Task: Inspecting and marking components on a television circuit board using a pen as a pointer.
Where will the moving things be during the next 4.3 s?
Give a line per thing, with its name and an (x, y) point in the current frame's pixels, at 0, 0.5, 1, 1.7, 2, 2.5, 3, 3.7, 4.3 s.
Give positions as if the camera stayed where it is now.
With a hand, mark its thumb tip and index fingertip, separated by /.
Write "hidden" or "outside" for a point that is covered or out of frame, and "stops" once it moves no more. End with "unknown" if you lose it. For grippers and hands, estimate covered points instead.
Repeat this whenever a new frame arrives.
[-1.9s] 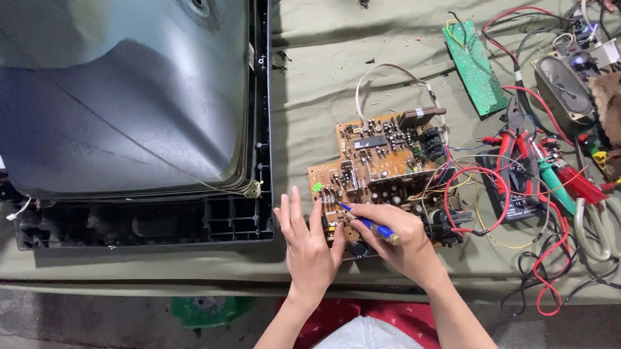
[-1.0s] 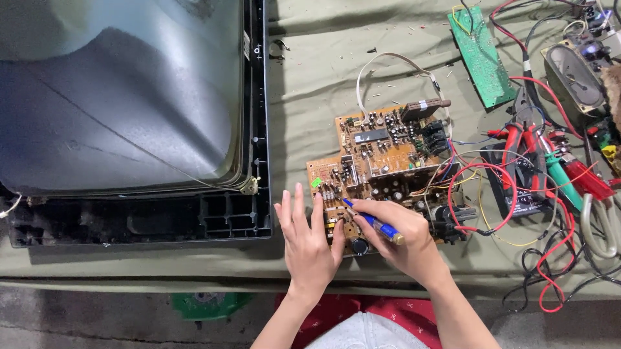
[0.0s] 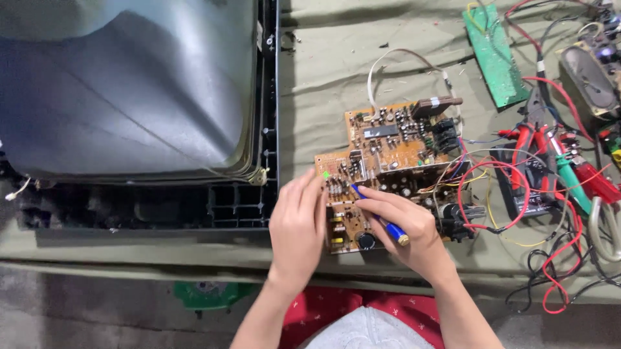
left hand: (327, 192)/(324, 178) (328, 176)/(330, 175) (329, 176)/(328, 180) (328, 174)/(327, 181) (329, 175)/(328, 180) (328, 176)/(327, 179) (336, 179)/(334, 177) (338, 177)/(340, 176) (337, 177)/(339, 177)

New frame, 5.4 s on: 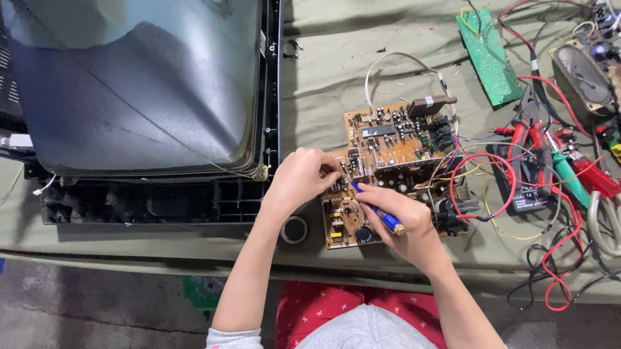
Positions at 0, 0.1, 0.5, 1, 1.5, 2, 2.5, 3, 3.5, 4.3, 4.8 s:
blue pen with gold end cap: (376, 207) (376, 207) (378, 209) (378, 209) (377, 207) (378, 204) (378, 205) (386, 208) (399, 234) (402, 227) (401, 227)
left hand: (336, 176)/(337, 173) (334, 175)/(337, 173) (335, 176)/(338, 172) (340, 179)/(339, 175) (341, 185)/(341, 180) (341, 185)/(338, 180) (339, 185)/(338, 181) (322, 186)/(322, 178) (347, 175)/(334, 181) (340, 176)/(336, 183) (334, 184)/(333, 178)
right hand: (363, 206)/(354, 199) (362, 205)/(353, 198) (364, 205)/(355, 198) (364, 205)/(355, 199) (365, 206)/(353, 195) (366, 205)/(353, 191) (366, 205)/(353, 191) (368, 202)/(363, 193) (388, 229)/(386, 218) (389, 222)/(389, 209) (386, 221)/(384, 214)

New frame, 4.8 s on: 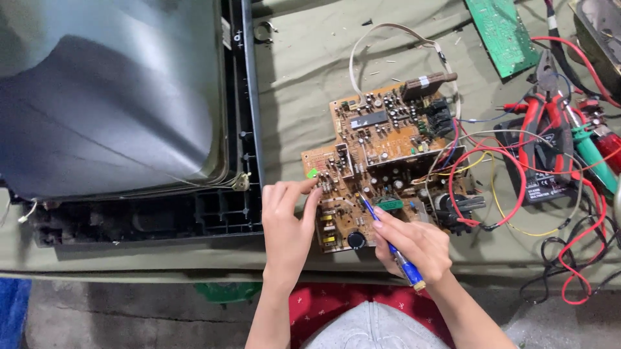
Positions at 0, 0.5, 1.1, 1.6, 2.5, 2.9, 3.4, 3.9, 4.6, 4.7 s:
blue pen with gold end cap: (392, 241) (385, 246) (386, 245) stops
left hand: (318, 192)/(317, 186) (322, 194)/(318, 184) (333, 185)/(322, 181) (331, 182)/(324, 186) (302, 198)/(297, 199) (316, 196)/(308, 189) (319, 195)/(312, 187) (319, 194)/(314, 188) (323, 194)/(318, 189) (333, 195)/(325, 194)

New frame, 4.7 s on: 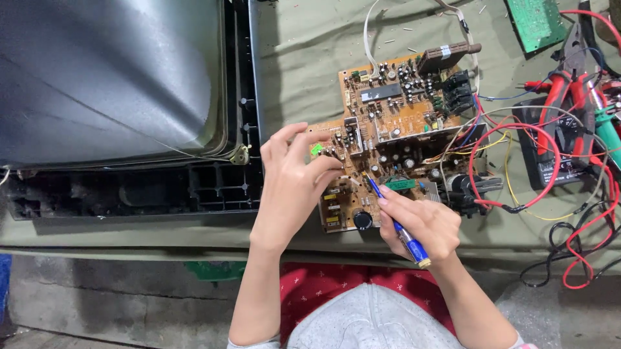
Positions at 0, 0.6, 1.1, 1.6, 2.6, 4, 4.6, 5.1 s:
blue pen with gold end cap: (397, 221) (401, 221) (403, 222) (403, 222) (400, 222) (354, 220) (349, 221) (348, 222)
left hand: (342, 172)/(334, 170) (348, 168)/(342, 168) (339, 158)/(343, 156) (339, 159)/(342, 154) (322, 170)/(321, 165) (326, 203)/(327, 188) (328, 203)/(329, 188) (332, 199)/(333, 186)
right hand: (383, 210)/(379, 204) (385, 210)/(381, 204) (386, 209)/(384, 205) (388, 211)/(384, 203) (382, 213)/(378, 208) (343, 214)/(339, 202) (339, 214)/(334, 204) (341, 212)/(333, 207)

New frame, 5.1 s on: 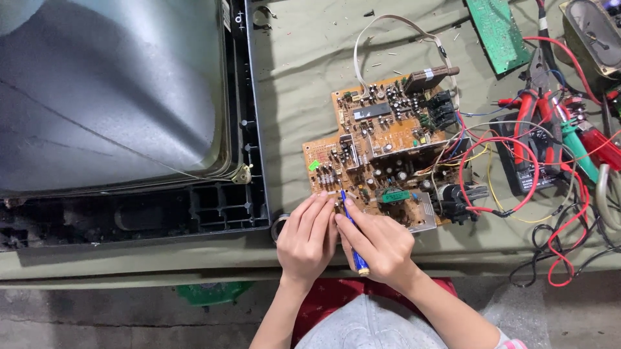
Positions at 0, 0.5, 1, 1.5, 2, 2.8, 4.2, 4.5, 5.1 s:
blue pen with gold end cap: (352, 233) (353, 232) (354, 232) (354, 232) (354, 233) (380, 232) (355, 219) stops
left hand: (335, 212)/(335, 199) (335, 212)/(335, 199) (335, 210)/(335, 199) (335, 210)/(334, 200) (336, 210)/(335, 200) (310, 227)/(312, 214) (322, 216)/(324, 193) (324, 213)/(326, 194) (325, 212)/(327, 196)
right hand: (345, 223)/(337, 219) (345, 223)/(337, 217) (348, 223)/(337, 215) (347, 224)/(336, 216) (347, 226)/(337, 216) (364, 222)/(367, 213) (343, 206)/(344, 200) stops

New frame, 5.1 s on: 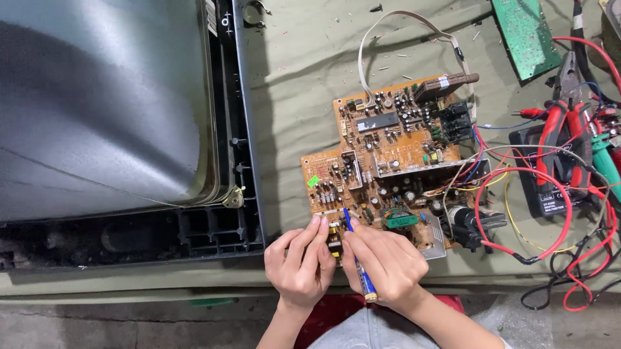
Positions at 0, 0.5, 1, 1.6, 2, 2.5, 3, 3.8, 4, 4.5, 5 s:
blue pen with gold end cap: (358, 254) (361, 256) (356, 255) (361, 254) (360, 253) (359, 252) (358, 253) (359, 261) (372, 276) (412, 274) (390, 270)
right hand: (346, 241)/(347, 235) (349, 243)/(348, 233) (344, 243)/(343, 234) (350, 241)/(348, 235) (348, 242)/(348, 233) (344, 242)/(344, 231) (343, 241)/(342, 230) (345, 249)/(346, 238) (360, 266)/(356, 253) (392, 283)/(409, 264) (372, 274)/(378, 257)

